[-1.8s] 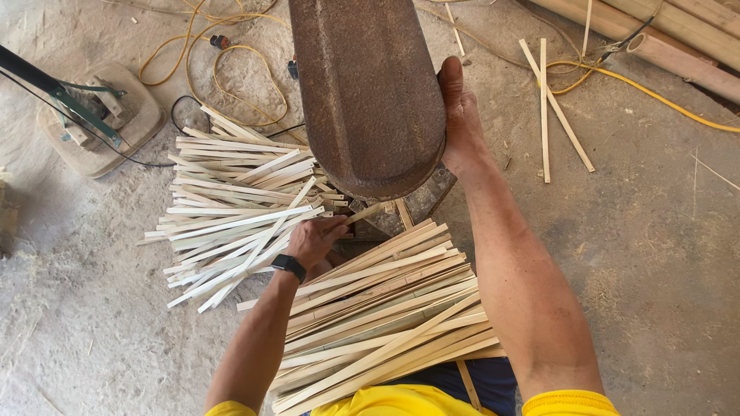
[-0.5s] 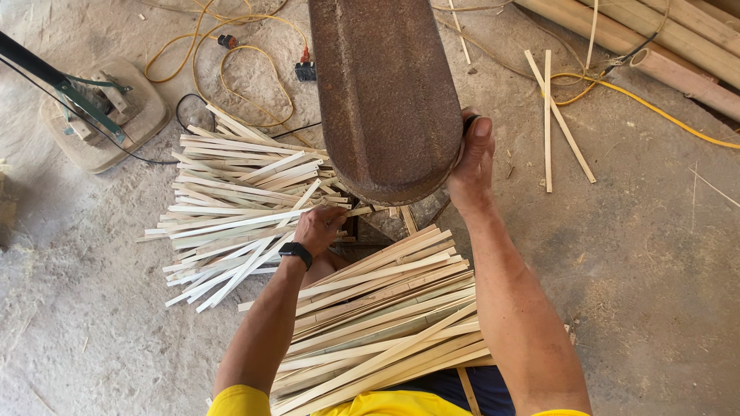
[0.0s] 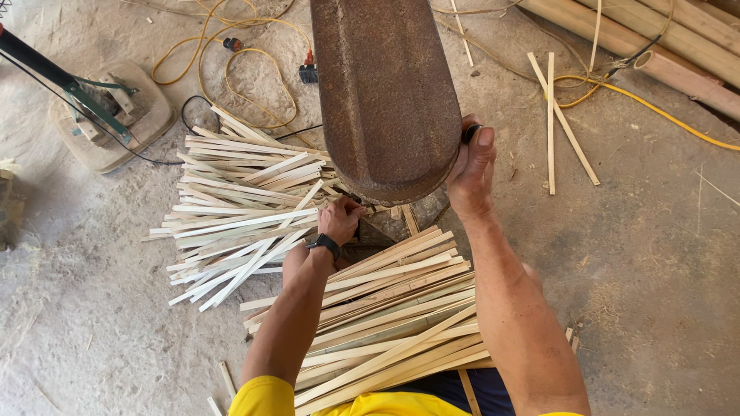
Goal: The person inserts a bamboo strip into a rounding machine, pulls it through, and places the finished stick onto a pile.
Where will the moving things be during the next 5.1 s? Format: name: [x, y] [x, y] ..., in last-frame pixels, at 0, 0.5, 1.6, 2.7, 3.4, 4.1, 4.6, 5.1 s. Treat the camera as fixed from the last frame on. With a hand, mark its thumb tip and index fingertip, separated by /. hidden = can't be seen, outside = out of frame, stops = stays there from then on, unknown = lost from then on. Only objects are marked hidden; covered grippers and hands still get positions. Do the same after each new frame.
machine lever with black knob: [471, 134] [472, 144] [449, 76] [444, 77] [457, 89] [465, 132] [466, 147] [470, 163]
left hand: [365, 208]/[356, 208] [365, 205]/[357, 207] [359, 208]/[353, 208] [348, 217]/[344, 212] [353, 212]/[352, 206] [357, 206]/[348, 208] stops
right hand: [487, 136]/[450, 138] [486, 143]/[456, 146] [462, 59]/[429, 99] [459, 63]/[427, 97] [472, 87]/[441, 119] [482, 127]/[448, 135] [475, 140]/[449, 138] [482, 159]/[456, 151]

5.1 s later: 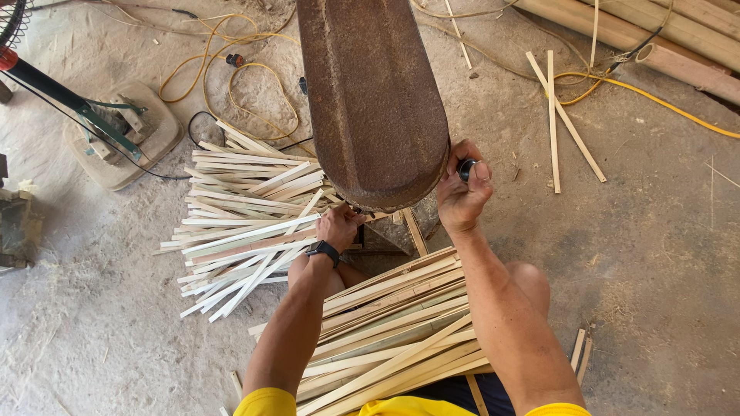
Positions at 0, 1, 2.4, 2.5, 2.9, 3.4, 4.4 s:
machine lever with black knob: [467, 170] [435, 81] [445, 91] [446, 91] [465, 132] [466, 150] [440, 81]
flat bamboo strip: hidden [347, 289] [289, 237] [288, 236] [290, 234] [290, 235] hidden
left hand: [365, 216]/[354, 220] [401, 265]/[400, 268] [357, 222]/[353, 218] [356, 222]/[353, 218] [357, 221]/[353, 218] [357, 221]/[352, 219] [331, 217]/[326, 211]
right hand: [478, 166]/[452, 159] [446, 67]/[412, 101] [457, 86]/[421, 112] [459, 90]/[425, 115] [479, 130]/[449, 140] [478, 151]/[455, 138] [453, 73]/[419, 105]

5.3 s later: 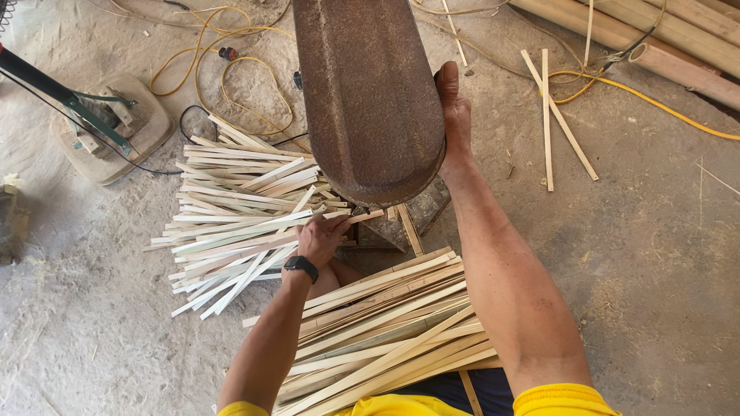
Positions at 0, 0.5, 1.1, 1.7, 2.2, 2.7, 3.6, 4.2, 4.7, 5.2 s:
machine lever with black knob: [438, 79] [436, 80] [459, 121] [464, 143] [465, 151] [465, 169] [435, 72] [436, 76] [438, 74] [463, 121]
left hand: [349, 224]/[344, 217] [352, 220]/[349, 213] [353, 221]/[349, 215] [353, 221]/[349, 216] [353, 220]/[349, 216] [353, 221]/[349, 216] [372, 250]/[372, 248] [346, 233]/[344, 228] [347, 221]/[344, 217] [346, 221]/[344, 217]
right hand: [449, 75]/[411, 105] [447, 74]/[413, 101] [465, 122]/[444, 133] [478, 146]/[448, 137] [480, 155]/[451, 141] [475, 172]/[449, 153] [446, 67]/[411, 86] [445, 73]/[414, 94] [445, 75]/[410, 90] [471, 126]/[443, 130]

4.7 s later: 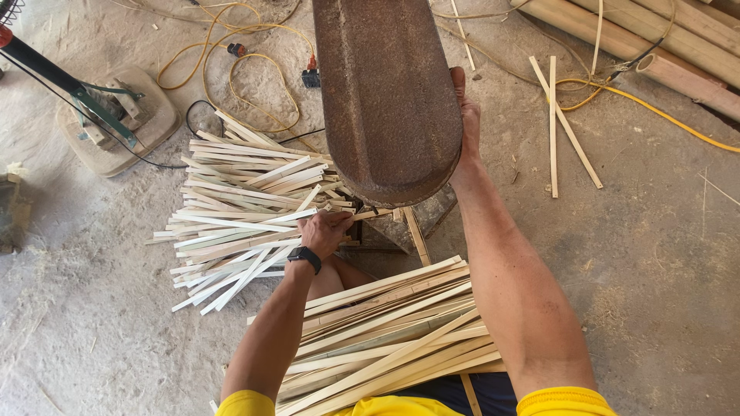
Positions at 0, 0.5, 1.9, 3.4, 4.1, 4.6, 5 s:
machine lever with black knob: [452, 76] [475, 124] [476, 160] hidden hidden [464, 81] [483, 129]
flat bamboo strip: hidden hidden hidden [353, 283] [289, 247] [291, 243] [292, 241]
left hand: [352, 220]/[349, 216] [351, 220]/[349, 215] [364, 215]/[356, 216] [398, 265]/[397, 263] [355, 223]/[356, 215] [359, 221]/[360, 213] [360, 219]/[361, 212]
right hand: [459, 77]/[423, 91] [484, 130]/[455, 132] [495, 160]/[464, 141] [456, 75]/[426, 88] [455, 82]/[428, 93] [470, 90]/[432, 99] [494, 136]/[454, 140]

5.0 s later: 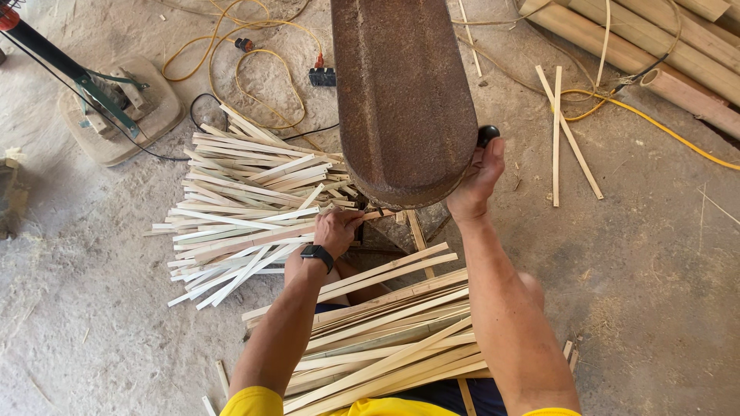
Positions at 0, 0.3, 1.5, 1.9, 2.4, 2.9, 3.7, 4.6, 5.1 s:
machine lever with black knob: [487, 135] [485, 149] [464, 81] [463, 80] [461, 84] [462, 86] [475, 145] [476, 144] [460, 80]
flat bamboo strip: [291, 239] [292, 239] [286, 236] [254, 231] hidden hidden hidden hidden hidden
flat bamboo strip: [345, 281] [345, 281] [345, 281] [345, 278] [290, 242] [290, 235] [290, 235] [290, 238] hidden
left hand: [360, 219]/[362, 213] [360, 219]/[361, 213] [349, 216]/[352, 212] [398, 258]/[394, 253] [357, 224]/[354, 217] [358, 220]/[356, 212] [359, 220]/[358, 213] [359, 222]/[358, 215] [341, 224]/[339, 211]
right hand: [497, 142]/[458, 145] [499, 160]/[466, 138] [463, 90]/[425, 108] [468, 93]/[426, 108] [465, 95]/[427, 112] [463, 98]/[422, 113] [483, 156]/[456, 137] [481, 155]/[449, 140] [463, 86]/[434, 95]

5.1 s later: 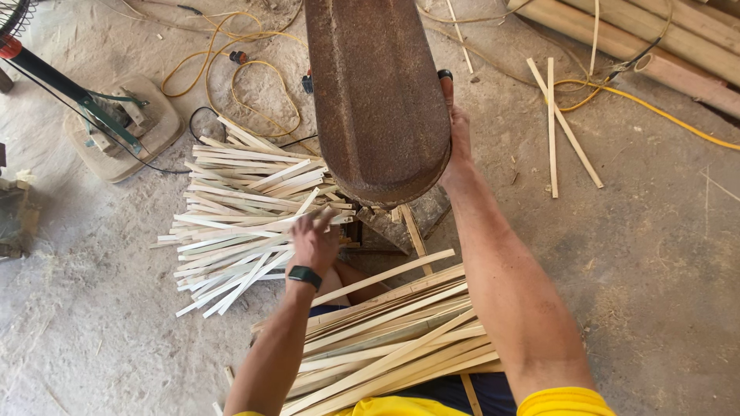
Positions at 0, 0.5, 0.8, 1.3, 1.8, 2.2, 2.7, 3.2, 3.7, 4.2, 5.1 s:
machine lever with black knob: [444, 77] [442, 78] [440, 79] [448, 88] [463, 138] [466, 152] [459, 132] [445, 82] stops
flat bamboo strip: [353, 288] [321, 263] [287, 243] [289, 242] [290, 242] [289, 242] [290, 243] hidden hidden hidden hidden
flat bamboo strip: hidden hidden hidden hidden hidden hidden hidden hidden [360, 288] [322, 276] [290, 240]
left hand: [338, 228]/[335, 214] [378, 242]/[381, 236] [355, 221]/[351, 217] [358, 221]/[355, 216] [358, 221]/[356, 218] [358, 221]/[355, 217] [358, 221]/[356, 219] [344, 230]/[338, 214] [392, 271]/[392, 269] [348, 248]/[354, 244] [342, 228]/[342, 220]
right hand: [447, 83]/[420, 94] [454, 67]/[423, 73] [454, 62]/[424, 77] [466, 75]/[434, 86] [483, 123]/[447, 126] [483, 141]/[455, 144] [483, 109]/[454, 131] [458, 69]/[432, 104] [457, 71]/[429, 104] stops

